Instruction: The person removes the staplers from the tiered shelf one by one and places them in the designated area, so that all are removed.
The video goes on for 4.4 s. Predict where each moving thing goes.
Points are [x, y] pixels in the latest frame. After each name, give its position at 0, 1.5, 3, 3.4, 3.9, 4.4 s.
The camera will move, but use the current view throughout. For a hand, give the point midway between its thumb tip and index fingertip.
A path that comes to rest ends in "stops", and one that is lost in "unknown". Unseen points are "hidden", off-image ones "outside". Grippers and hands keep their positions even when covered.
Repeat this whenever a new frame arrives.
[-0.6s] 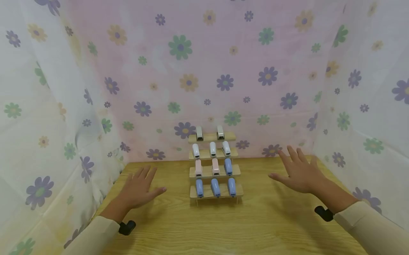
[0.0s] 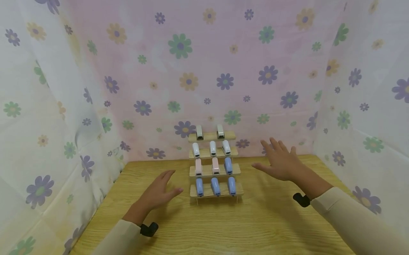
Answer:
pale green stapler: [220, 132] [220, 132] [221, 131] [227, 131] [246, 140] [258, 155]
left hand: [182, 179] [198, 191] stops
right hand: [262, 152] [229, 136] [223, 136] [230, 137] [251, 145] [263, 160]

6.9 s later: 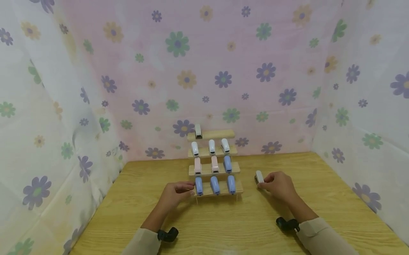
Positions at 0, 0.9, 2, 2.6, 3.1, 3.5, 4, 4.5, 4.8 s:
right hand: [265, 186] [265, 187] [262, 171] [251, 158] [235, 147] [224, 142] [211, 136] [204, 134] [201, 134]

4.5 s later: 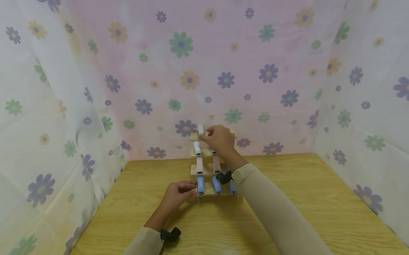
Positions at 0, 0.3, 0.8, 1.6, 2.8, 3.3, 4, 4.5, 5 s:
pale green stapler: [201, 131] [201, 131] [201, 131] [201, 131] [221, 140] [236, 146] [258, 160] [269, 165] [272, 172]
right hand: [206, 134] [203, 134] [202, 137] [206, 139] [227, 145] [243, 153] [265, 165] [276, 171] [279, 177]

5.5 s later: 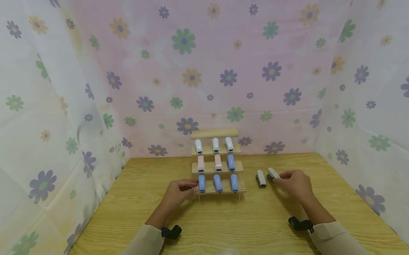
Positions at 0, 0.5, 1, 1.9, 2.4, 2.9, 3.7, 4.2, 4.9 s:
right hand: [281, 180] [280, 183] [280, 185] [280, 186] [280, 185] [279, 181] [268, 166] [259, 158] [242, 149]

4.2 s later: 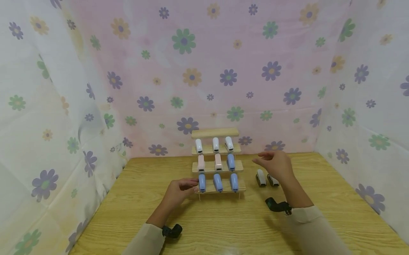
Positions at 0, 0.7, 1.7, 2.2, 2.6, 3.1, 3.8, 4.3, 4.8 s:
white stapler: [229, 144] [229, 144] [229, 143] [231, 144] [237, 145] [248, 151] [269, 159] [281, 165] [287, 169]
right hand: [259, 157] [242, 148] [231, 147] [235, 147] [241, 149] [252, 154] [274, 162] [285, 168] [291, 173]

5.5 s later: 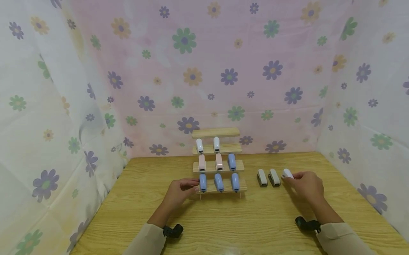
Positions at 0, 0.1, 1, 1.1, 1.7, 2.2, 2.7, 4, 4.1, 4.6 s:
right hand: [291, 180] [292, 180] [292, 183] [292, 184] [294, 185] [295, 184] [295, 184] [279, 169] [276, 167] [261, 157]

